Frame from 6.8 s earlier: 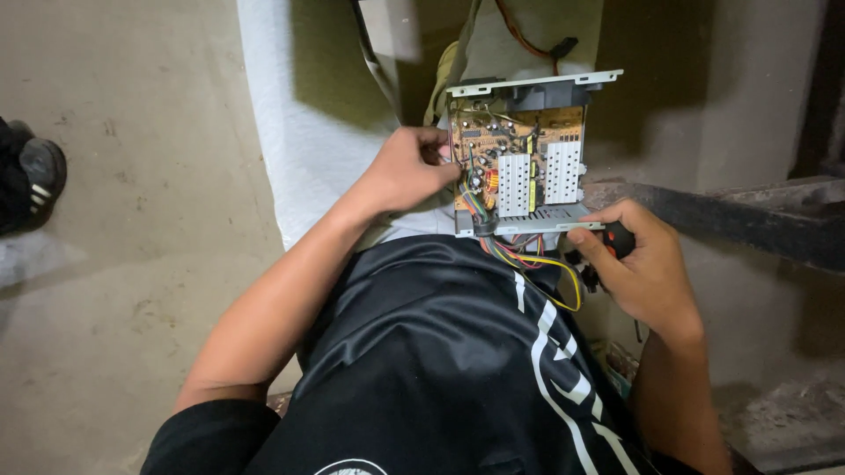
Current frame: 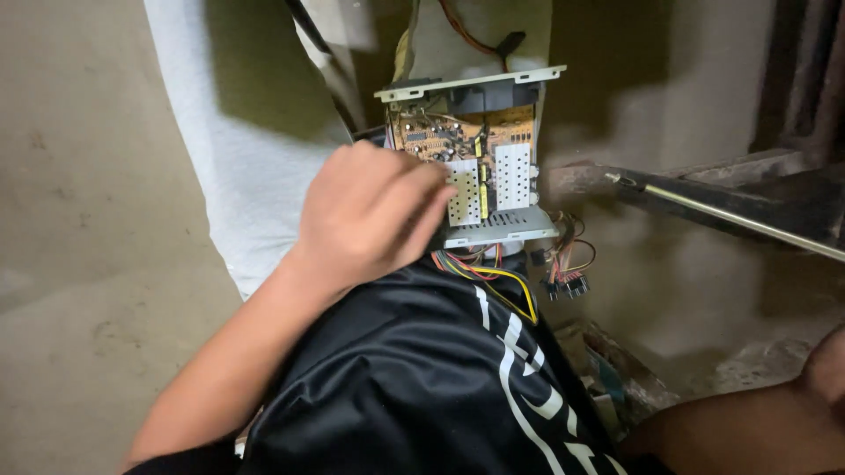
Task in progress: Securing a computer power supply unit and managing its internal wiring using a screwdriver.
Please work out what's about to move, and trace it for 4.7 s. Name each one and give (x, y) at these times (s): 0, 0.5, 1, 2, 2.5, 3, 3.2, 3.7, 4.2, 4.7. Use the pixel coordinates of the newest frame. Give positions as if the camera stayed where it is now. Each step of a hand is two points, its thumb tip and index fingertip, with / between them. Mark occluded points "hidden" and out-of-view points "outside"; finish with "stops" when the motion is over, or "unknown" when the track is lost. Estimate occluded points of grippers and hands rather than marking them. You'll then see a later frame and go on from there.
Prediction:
orange and black screwdriver: hidden hidden (749, 217) (730, 223) (706, 231) (689, 224) (682, 220) (684, 215) (681, 218) (645, 265)
left hand: (447, 175)/(439, 164) (546, 76)/(571, 44) (546, 85)/(533, 86) (532, 92)/(521, 89) (534, 111)/(529, 98) (547, 101)/(538, 94) (548, 101)/(535, 91) (547, 114)/(536, 96) (550, 108)/(537, 92) (557, 94)/(544, 90)

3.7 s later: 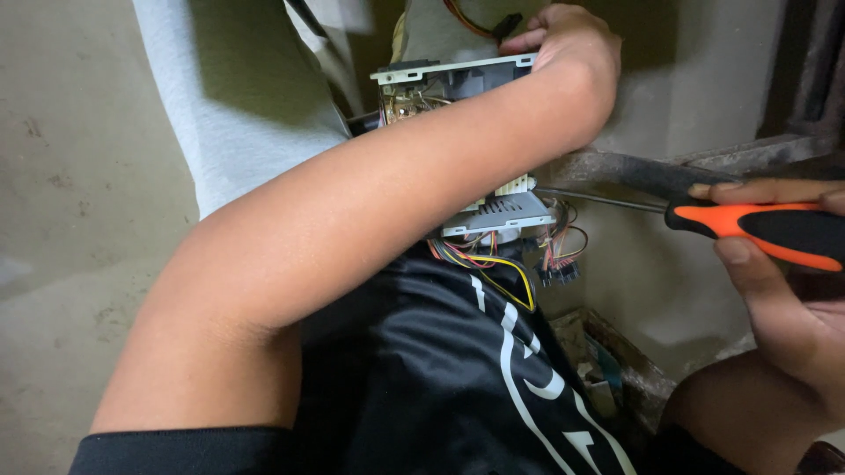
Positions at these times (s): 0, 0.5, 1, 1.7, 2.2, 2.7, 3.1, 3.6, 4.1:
open computer power supply unit: (463, 149) (465, 152) (466, 154) (445, 156) stops
orange and black screwdriver: (693, 216) (689, 219) (651, 270) (705, 228) (706, 227) (728, 215) (720, 206) (662, 261) (663, 237)
left hand: (551, 106)/(539, 87) (554, 99)/(540, 82) (561, 84)/(548, 79) (609, 135)/(622, 83) (492, 305)/(499, 290) (500, 271)/(495, 265) (481, 258)/(493, 250) (469, 252)/(496, 236) (469, 253)/(494, 239)
right hand: (733, 250)/(824, 195) (727, 259)/(809, 203) (659, 316)/(746, 314) (807, 323)/(805, 282) (843, 303)/outside outside outside (747, 329)/(763, 294) (763, 296)/(833, 258)

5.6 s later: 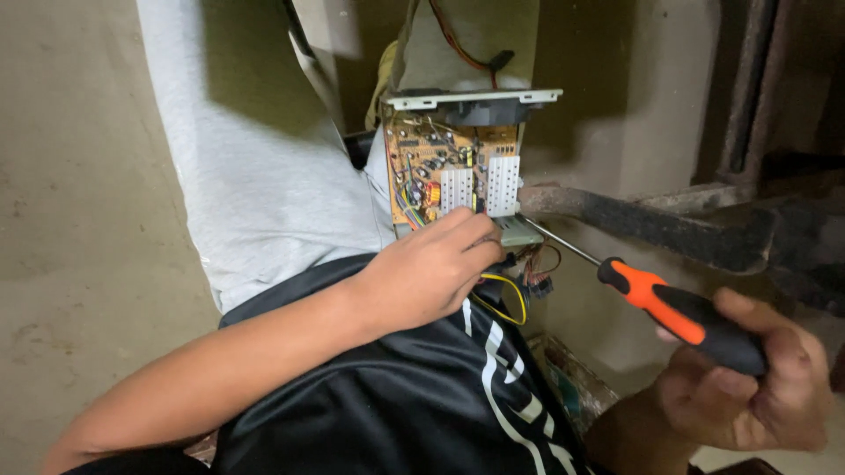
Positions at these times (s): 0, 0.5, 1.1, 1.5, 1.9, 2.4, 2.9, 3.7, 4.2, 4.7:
orange and black screwdriver: (640, 288) (645, 287) (639, 278) (651, 272) (650, 278) (649, 281) (655, 273) (642, 264) (603, 292) (618, 280)
left hand: (477, 270)/(493, 254) (481, 268)/(496, 255) (488, 266)/(497, 255) (486, 267)/(498, 255) (488, 268)/(496, 256) (487, 272)/(500, 257) (611, 278)/(644, 217) (606, 261)/(633, 237) (569, 117)/(565, 114) (562, 126)/(557, 118)
right hand: (743, 385)/(747, 309) (708, 377)/(765, 341) (748, 381)/(781, 353) (762, 357)/(798, 332) (729, 371)/(798, 341) (695, 364)/(794, 347) (669, 322)/(787, 297) (705, 323)/(791, 307) (662, 383)/(678, 348) (619, 313)/(702, 329)

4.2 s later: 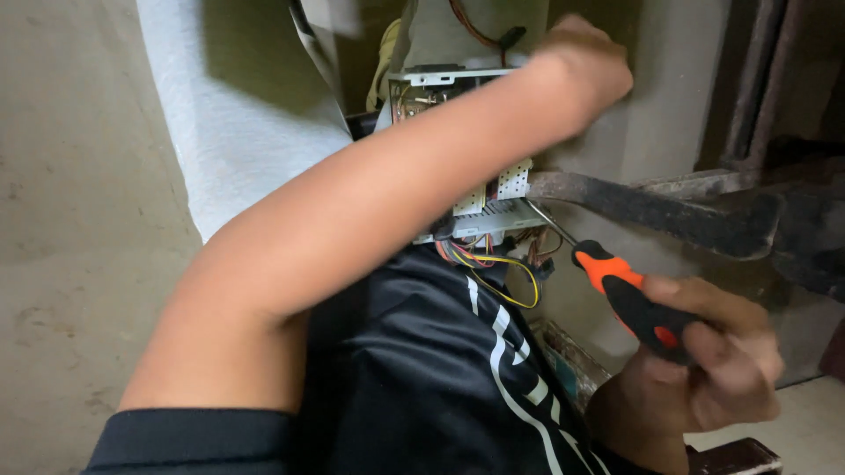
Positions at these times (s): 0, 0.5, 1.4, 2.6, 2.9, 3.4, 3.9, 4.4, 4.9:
orange and black screwdriver: (611, 276) (628, 264) (628, 272) (667, 241) (675, 246) (678, 248) (677, 249) (672, 248) (670, 247)
left hand: (575, 98)/(571, 95) (567, 108)/(562, 100) (580, 90)/(570, 95) (565, 95)/(561, 98) (562, 117)/(559, 109) (557, 119)/(559, 108) (557, 114)/(558, 100) (554, 104)/(558, 96) (551, 105)/(558, 97)
right hand: (670, 367)/(686, 332) (628, 297)/(714, 312) (652, 292)/(695, 343) (671, 240)/(799, 278) (688, 248)/(828, 269) (710, 261)/(804, 276) (705, 262)/(807, 280) (700, 262)/(803, 282) (696, 263)/(806, 284)

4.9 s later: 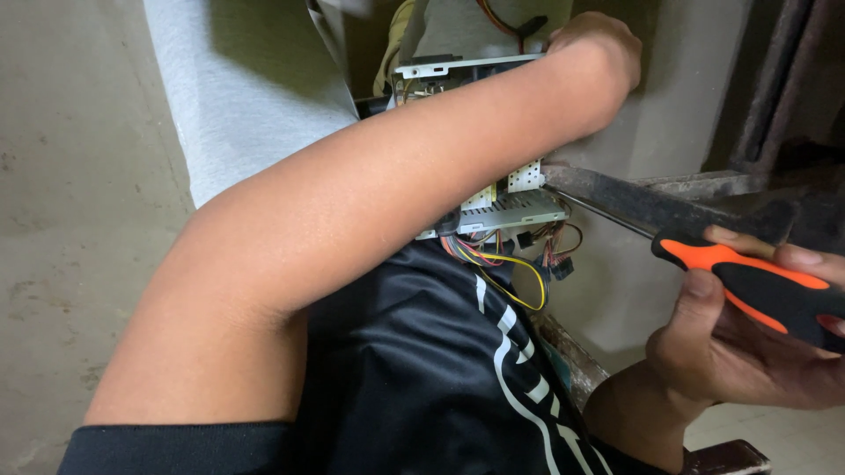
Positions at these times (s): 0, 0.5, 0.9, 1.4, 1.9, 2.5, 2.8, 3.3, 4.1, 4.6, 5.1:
orange and black screwdriver: (695, 257) (693, 257) (685, 255) (662, 260) (674, 239) (688, 245) (681, 249) (682, 234) (699, 258) (710, 266) (691, 263)
left hand: (569, 97)/(576, 88) (574, 100)/(571, 91) (570, 99)/(572, 93) (572, 101)/(572, 87) (575, 97)/(575, 86) (570, 99)/(569, 97) (576, 109)/(576, 93) (608, 82)/(610, 83) (747, 290)/(732, 240) (656, 277)/(696, 242) (630, 278)/(672, 242)
right hand: (719, 274)/outside (713, 269)/outside (710, 320)/(836, 293) (740, 309)/(795, 319) (757, 310)/(806, 245) (761, 283)/outside (769, 348)/outside (775, 300)/outside (769, 267)/outside (829, 327)/(842, 253) (702, 334)/outside

